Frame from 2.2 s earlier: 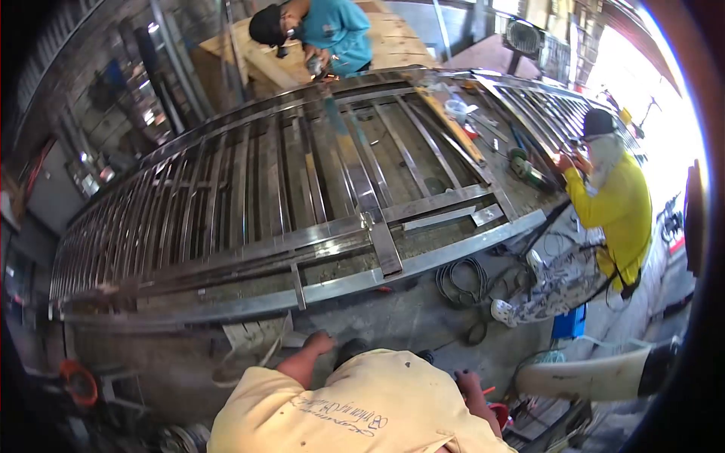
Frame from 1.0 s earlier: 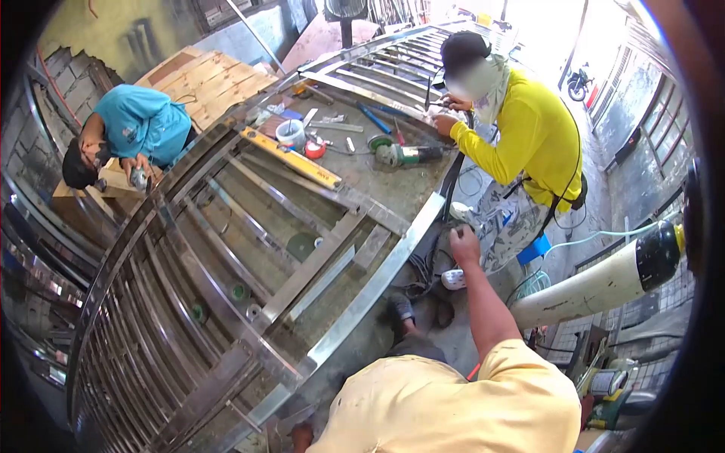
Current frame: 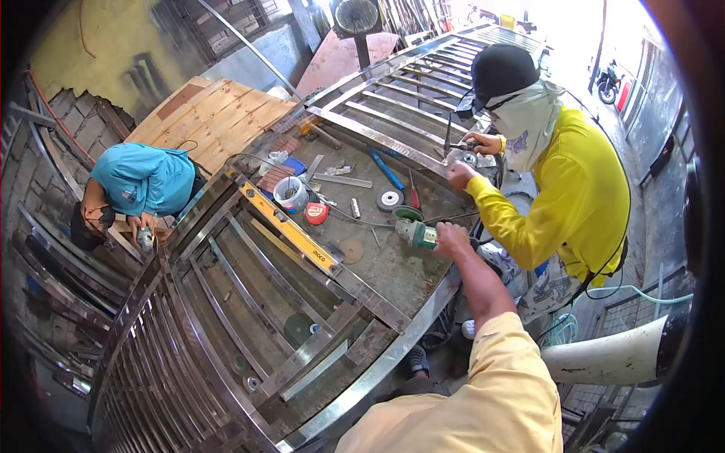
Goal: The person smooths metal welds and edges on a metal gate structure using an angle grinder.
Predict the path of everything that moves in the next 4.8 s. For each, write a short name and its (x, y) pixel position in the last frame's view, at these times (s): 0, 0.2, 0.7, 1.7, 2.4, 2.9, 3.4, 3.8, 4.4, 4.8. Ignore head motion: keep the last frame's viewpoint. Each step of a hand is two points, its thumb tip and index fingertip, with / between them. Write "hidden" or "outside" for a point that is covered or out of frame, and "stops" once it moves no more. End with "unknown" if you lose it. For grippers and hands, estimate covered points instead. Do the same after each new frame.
green angle grinder: (421, 234) (442, 249) (453, 358) (363, 452) outside outside outside outside outside outside
green-centered polishing disc: (408, 214) (425, 224) (439, 317) (339, 414) outside outside outside outside outside outside
black grinder power cord: hidden hidden (518, 329) hidden (416, 435) outside outside (488, 384) outside outside
left hand: (331, 423)/(325, 423) (332, 424)/(326, 423) (327, 451)/(322, 446) outside outside outside outside outside outside outside
right hand: (436, 249)/(442, 232) (452, 269)/(460, 252) (457, 388)/(472, 363) outside (463, 399)/(465, 389) outside outside/(410, 452) (447, 413)/(459, 404) outside outside

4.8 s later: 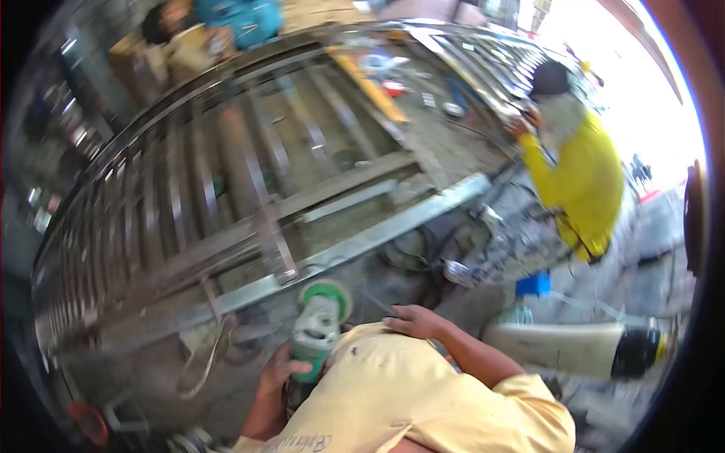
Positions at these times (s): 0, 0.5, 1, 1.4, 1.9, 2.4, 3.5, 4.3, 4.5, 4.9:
green angle grinder: (312, 343) (270, 360) (281, 363) (244, 360) (215, 327) (135, 386) (175, 378) (246, 310) (271, 313) (292, 346)
green-centered polishing disc: (325, 299) (275, 312) (275, 316) (212, 309) (160, 295) (103, 375) (135, 340) (209, 270) (241, 273) (276, 291)
black grinder power cord: (385, 310) (374, 286) (323, 278) (344, 305) hidden hidden hidden (395, 334) (404, 331) (408, 321)
left hand: (311, 367)/(322, 341) (266, 380)/(282, 352) (286, 391)/(287, 356) (260, 385)/(252, 343) (237, 353)/(221, 310) (170, 421)/(152, 380) (191, 411)/(193, 377) (268, 380)/(282, 356) (286, 381)/(299, 357) (279, 392)/(294, 360)
right hand: (386, 323)/(389, 319) (395, 290)/(401, 290) (338, 286)/(356, 279) (359, 312)/(355, 289) (266, 379)/(252, 345) (220, 397)/(213, 382) (255, 364)/(251, 352) (332, 365)/(340, 345) (343, 362)/(351, 341) (341, 356)/(355, 339)

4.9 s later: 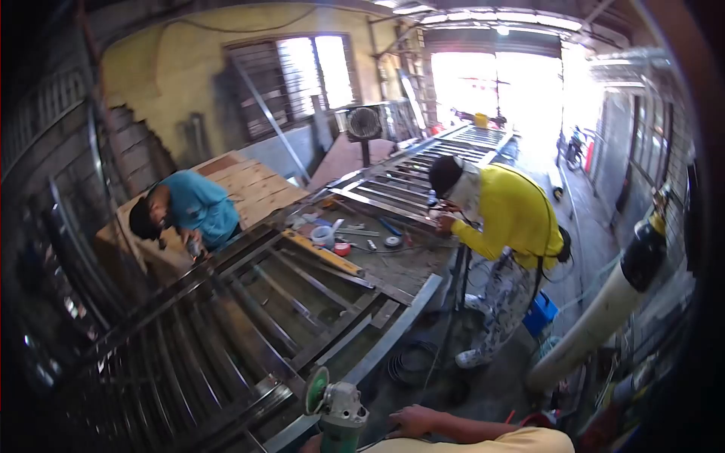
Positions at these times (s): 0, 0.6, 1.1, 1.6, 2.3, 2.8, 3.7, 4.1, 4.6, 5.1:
green angle grinder: (341, 424) (316, 435) (300, 442) (294, 446) (306, 451) (296, 445) (310, 443) stops
green-centered polishing disc: (316, 390) (291, 397) (264, 413) (257, 418) (271, 415) (262, 423) (278, 418) (276, 420) (287, 414) (277, 415)
black grinder power cord: (425, 391) hidden hidden hidden hidden (404, 403) (412, 409) (408, 409) (395, 420) (383, 431)
left hand: outside/(347, 436) outside/(319, 442) outside/(317, 449) outside/(312, 450) outside outside outside outside outside/(323, 451) outside
right hand: (388, 438)/(393, 425) (356, 446)/(354, 442) (354, 435)/(355, 430) (351, 447)/(349, 440) (366, 450)/(371, 435) (367, 452)/(367, 437) outside/(379, 439) outside/(376, 437) (372, 451)/(375, 436) outside/(353, 449)

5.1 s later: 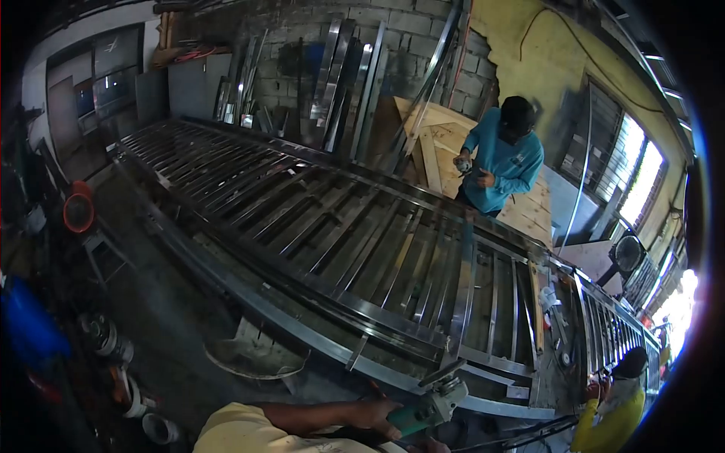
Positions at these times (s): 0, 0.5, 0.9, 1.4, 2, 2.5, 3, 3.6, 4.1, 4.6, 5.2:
green angle grinder: (421, 412) (409, 406) (416, 408) (419, 409) (420, 412) (474, 424) (435, 431) (400, 419) (484, 422) (574, 435) (574, 439)
green-centered polishing disc: (442, 371) (430, 365) (439, 365) (439, 368) (442, 372) (512, 413) (499, 408) (434, 387) (518, 409) (586, 448) outside
black grinder power cord: (429, 449) (415, 444) (415, 444) (411, 445) (457, 441) hidden hidden hidden hidden hidden hidden
left hand: (398, 436)/(402, 421) (394, 429)/(403, 414) (402, 429)/(407, 417) (404, 433)/(409, 419) (404, 436)/(416, 419) (450, 448)/(474, 415) (469, 424)/(492, 393) (438, 408)/(451, 389) (507, 423)/(516, 385) (569, 440)/(588, 414) (560, 375)/(562, 370)
right hand: (410, 448)/(421, 441) (405, 447)/(416, 442) (407, 448)/(417, 445) (407, 449)/(419, 442) (412, 442)/(421, 435) (476, 436)/(471, 411) (431, 437)/(427, 426) (409, 419)/(387, 421) (472, 428)/(469, 410) (537, 448)/(546, 440) (559, 441)/(568, 437)

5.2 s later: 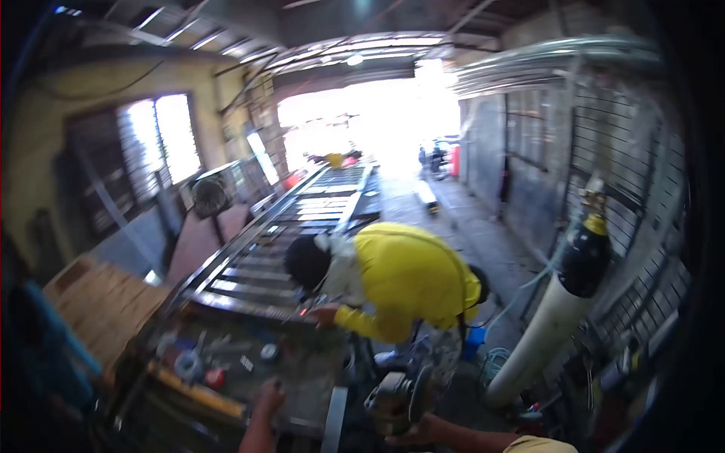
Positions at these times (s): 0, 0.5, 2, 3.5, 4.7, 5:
green angle grinder: (393, 405) (408, 375) outside hidden hidden hidden
green-centered polishing disc: (421, 394) (432, 384) outside outside hidden hidden
left hand: (284, 389)/(279, 382) (322, 355)/(320, 344) outside unknown
right hand: (390, 438)/(386, 416) (385, 408)/(396, 387) outside unknown

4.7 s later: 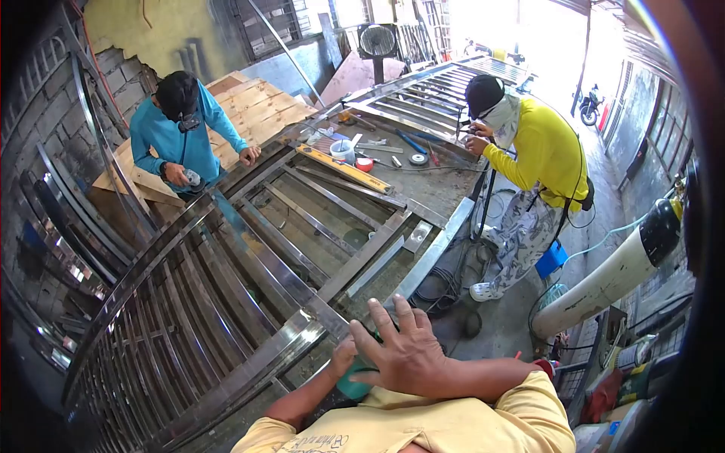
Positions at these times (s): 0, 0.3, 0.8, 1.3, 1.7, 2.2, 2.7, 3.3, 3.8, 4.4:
green angle grinder: (356, 383) (355, 375) (352, 365) (359, 352) (358, 355) (357, 359) (356, 363) (367, 306) (396, 255) (391, 241)
green-centered polishing disc: hidden hidden (361, 332) (385, 329) (376, 327) (379, 334) (415, 306) (431, 207) (437, 200) (437, 200)
left hand: (344, 334)/(376, 322) (350, 334)/(378, 322) (370, 331)/(386, 317) (377, 333)/(388, 318) unknown
right hand: (359, 369)/(357, 326) (372, 370)/(356, 342) (433, 299)/(425, 262) (398, 354)/(398, 333) (383, 360)/(382, 325) (378, 359)/(388, 321) (442, 300)/(414, 287) (441, 192)/(436, 202) (423, 162)/(430, 167) (395, 183)/(398, 174)

